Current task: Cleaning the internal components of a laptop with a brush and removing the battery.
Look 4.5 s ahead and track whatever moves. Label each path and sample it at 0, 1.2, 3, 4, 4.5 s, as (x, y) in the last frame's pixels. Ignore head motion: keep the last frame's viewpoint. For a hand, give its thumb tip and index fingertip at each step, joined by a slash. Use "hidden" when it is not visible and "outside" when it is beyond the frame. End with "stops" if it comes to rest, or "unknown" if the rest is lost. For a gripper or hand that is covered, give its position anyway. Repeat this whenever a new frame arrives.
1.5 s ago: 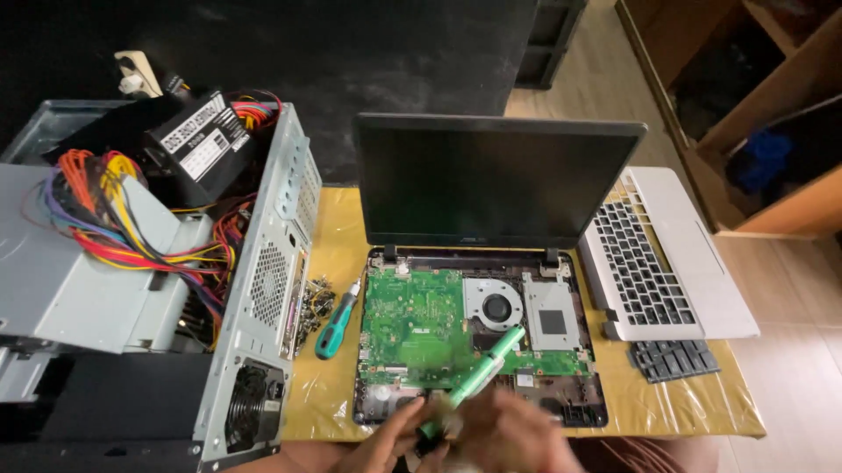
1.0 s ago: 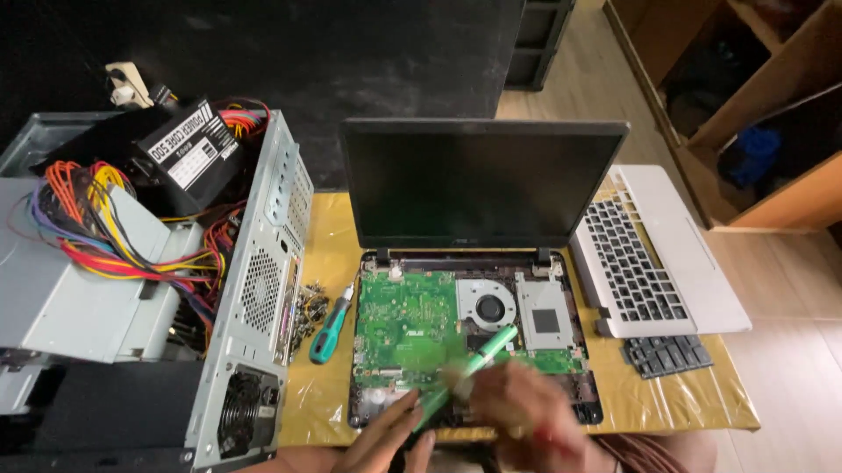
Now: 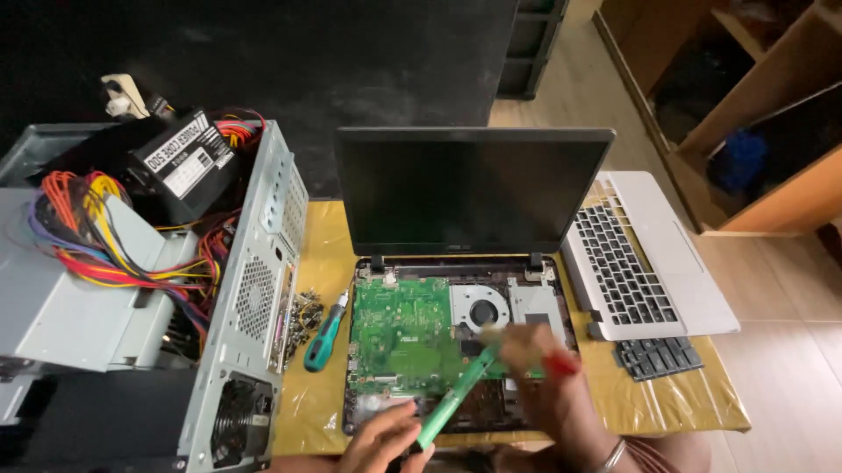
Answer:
green laptop battery pack: (457, 394) (460, 389) (459, 385) (473, 380) (459, 386)
wooden paintbrush with red tip: (526, 351) (510, 371) (511, 402) (538, 398) (545, 352)
left hand: (426, 449)/(416, 419) (429, 460)/(411, 413) (424, 446)/(415, 422) (441, 451)/(437, 438) (429, 452)/(428, 421)
right hand: (512, 362)/(507, 352) (493, 380)/(483, 368) (492, 437)/(471, 414) (489, 427)/(503, 411) (534, 357)/(533, 343)

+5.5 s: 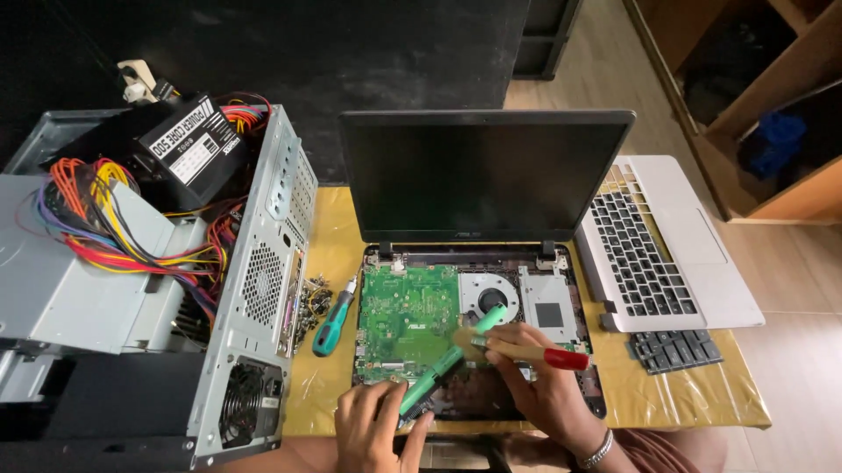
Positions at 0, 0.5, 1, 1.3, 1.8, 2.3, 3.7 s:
green laptop battery pack: (450, 361) (458, 373) (461, 384) (462, 376) (454, 389) (477, 366) (457, 375)
wooden paintbrush with red tip: (521, 352) (484, 419) (535, 318) (520, 334) (520, 339) (495, 439) (531, 339)
left hand: (430, 414)/(406, 385) (418, 412)/(420, 410) (442, 438)/(425, 412) (443, 437)/(436, 406) (434, 431)/(415, 398) outside/(422, 410) (427, 442)/(421, 403)
right hand: (492, 357)/(487, 347) (456, 441)/(449, 408) (514, 343)/(500, 341) (502, 360)/(496, 358) (516, 350)/(497, 365) (475, 416)/(470, 420) (506, 364)/(502, 348)

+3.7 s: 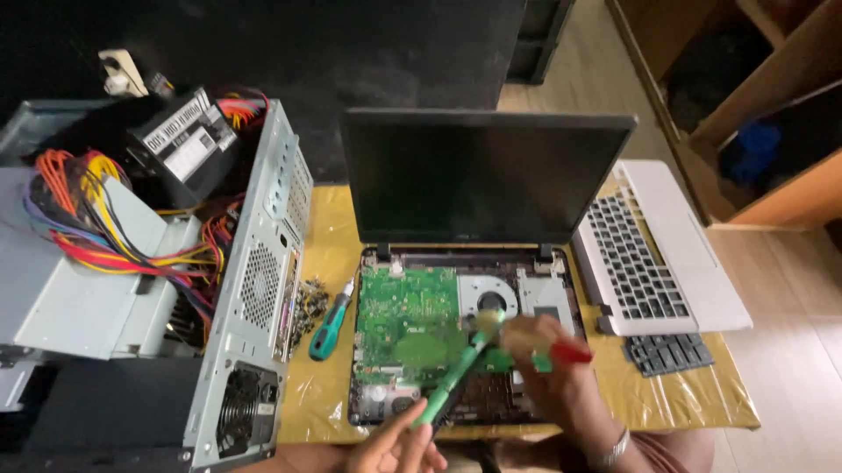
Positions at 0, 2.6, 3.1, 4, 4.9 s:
green laptop battery pack: (455, 374) hidden (569, 365) (637, 262) (617, 244)
wooden paintbrush with red tip: (531, 339) (550, 389) (599, 392) (643, 255) (529, 260)
right hand: (506, 363)/(502, 348) (529, 401)/(514, 387) (560, 399)/(547, 398) (638, 284)/(662, 293) (509, 287)/(505, 270)

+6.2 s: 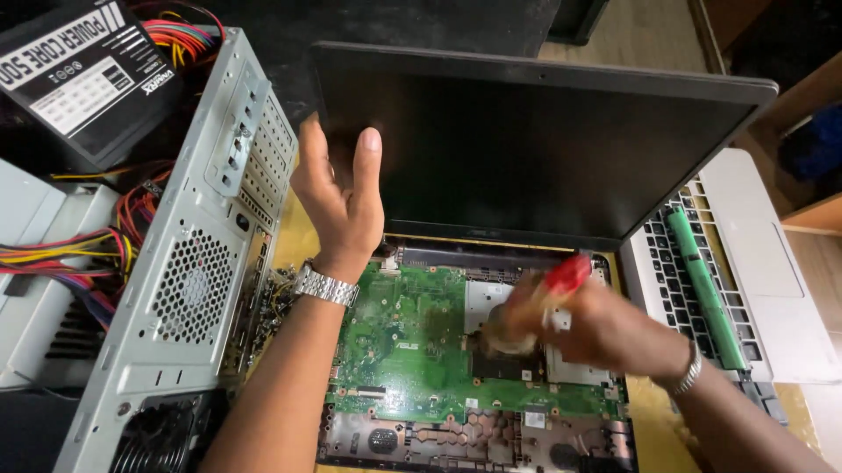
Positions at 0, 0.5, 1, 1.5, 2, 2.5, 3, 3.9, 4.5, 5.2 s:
wooden paintbrush with red tip: (533, 307) (529, 330) (506, 380) (543, 285) (587, 333) (621, 297) (630, 314) (661, 262) (634, 265) (405, 279)
left hand: (368, 131)/(353, 111) (369, 127)/(352, 110) (369, 133)/(350, 108) (368, 131)/(355, 122) (369, 133)/(352, 114) (370, 133)/(353, 109) (373, 133)/(354, 122) (393, 136)/(364, 133) (395, 131)/(366, 132) (351, 120)/(344, 191)
right hand: (517, 336)/(504, 339) (505, 326)/(488, 333) (496, 387)/(479, 391) (513, 310)/(509, 305) (550, 333)/(533, 326) (589, 337)/(565, 333) (608, 343)/(589, 340) (616, 290)/(605, 274) (589, 294)/(579, 267) (396, 290)/(384, 274)

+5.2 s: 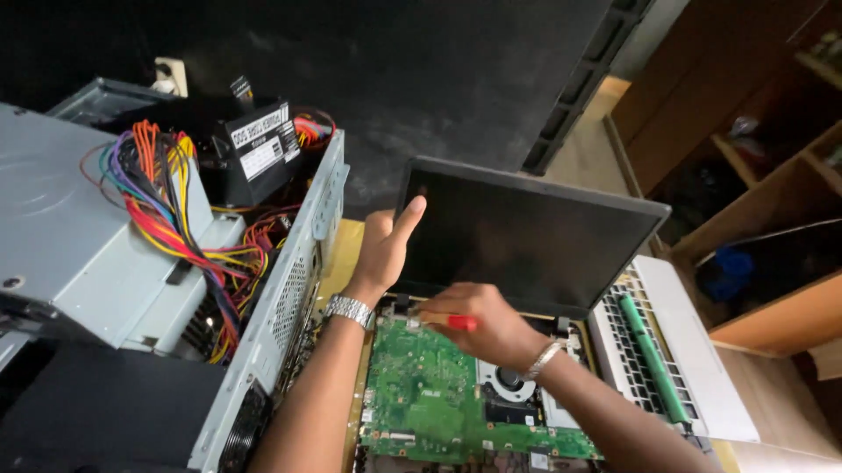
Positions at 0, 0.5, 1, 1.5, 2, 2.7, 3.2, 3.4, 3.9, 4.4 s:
wooden paintbrush with red tip: (437, 319) (533, 329) (551, 347) (478, 412) (425, 421) (423, 400) (475, 388) (515, 355) (523, 386) (543, 339)
left hand: (423, 199)/(403, 246) (425, 205)/(416, 234) (423, 205)/(398, 243) (423, 207)/(394, 246) (429, 210)/(411, 238) (425, 209)/(409, 241) (425, 207)/(412, 238) (426, 212)/(411, 213) (441, 216)/(399, 178) (513, 291)/(482, 294)
right hand: (429, 327)/(419, 314) (516, 342)/(514, 333) (538, 352)/(532, 354) (466, 422)/(456, 424) (413, 419)/(394, 410) (394, 425)/(380, 419) (456, 397)/(441, 386) (494, 374)/(481, 370) (509, 395)/(483, 401) (518, 363)/(504, 347)

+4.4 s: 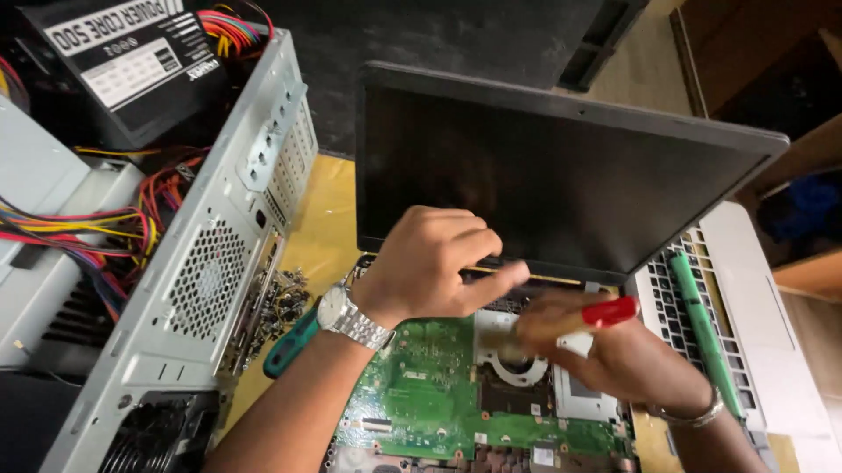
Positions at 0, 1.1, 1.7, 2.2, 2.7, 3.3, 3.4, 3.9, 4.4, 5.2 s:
wooden paintbrush with red tip: (563, 326) outside outside (555, 431) (555, 420) (556, 409) (572, 428) (545, 432) (536, 433) (568, 312)
left hand: (522, 270)/(479, 269) (534, 309)/(465, 301) (510, 296)/(503, 314) (504, 290)/(498, 317) (511, 292)/(497, 321) (508, 294)/(495, 320) (508, 293)/(495, 321) (515, 296)/(495, 325) (519, 298)/(503, 317) (546, 303)/(551, 277)
right hand: (527, 355)/(510, 333) outside outside (534, 432)/(529, 456) unknown

